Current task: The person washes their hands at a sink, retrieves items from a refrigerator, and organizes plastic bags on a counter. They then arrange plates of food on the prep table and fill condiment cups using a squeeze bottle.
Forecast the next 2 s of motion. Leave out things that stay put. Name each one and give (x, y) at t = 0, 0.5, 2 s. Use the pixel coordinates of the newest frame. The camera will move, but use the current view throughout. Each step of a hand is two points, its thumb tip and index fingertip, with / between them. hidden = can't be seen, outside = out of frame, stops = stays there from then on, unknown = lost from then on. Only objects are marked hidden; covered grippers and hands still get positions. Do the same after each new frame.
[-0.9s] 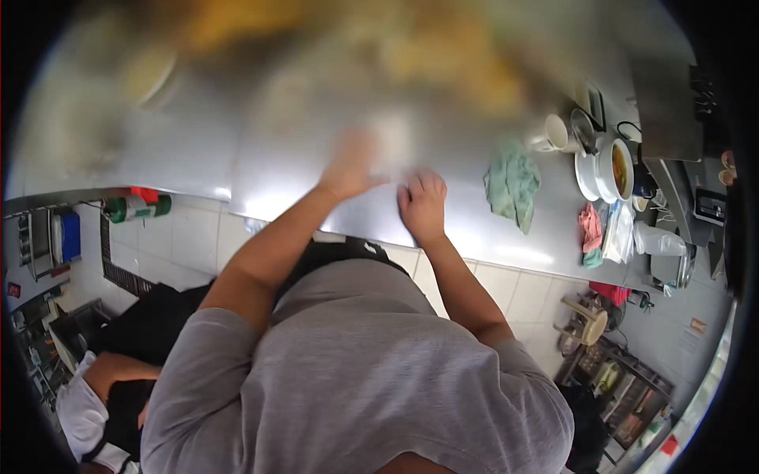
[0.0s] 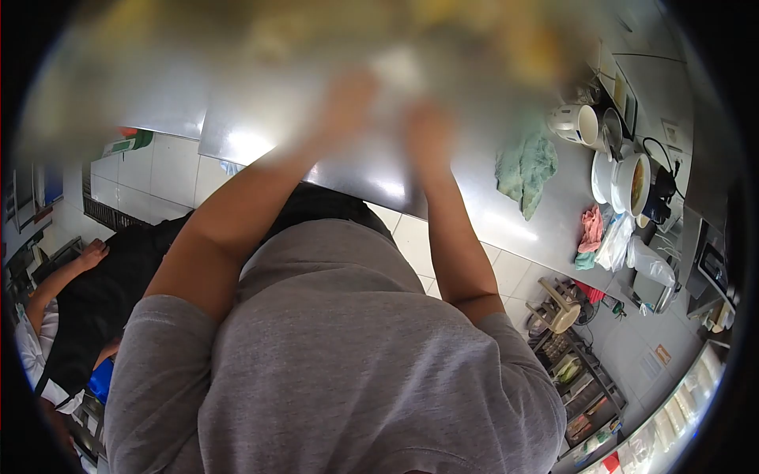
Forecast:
white folded cloth: (396, 71) (394, 70) (395, 92)
green cleaning cloth: (525, 168) (525, 168) (492, 189)
right hand: (408, 109)/(408, 105) (424, 102)/(423, 99) (440, 154)/(473, 139)

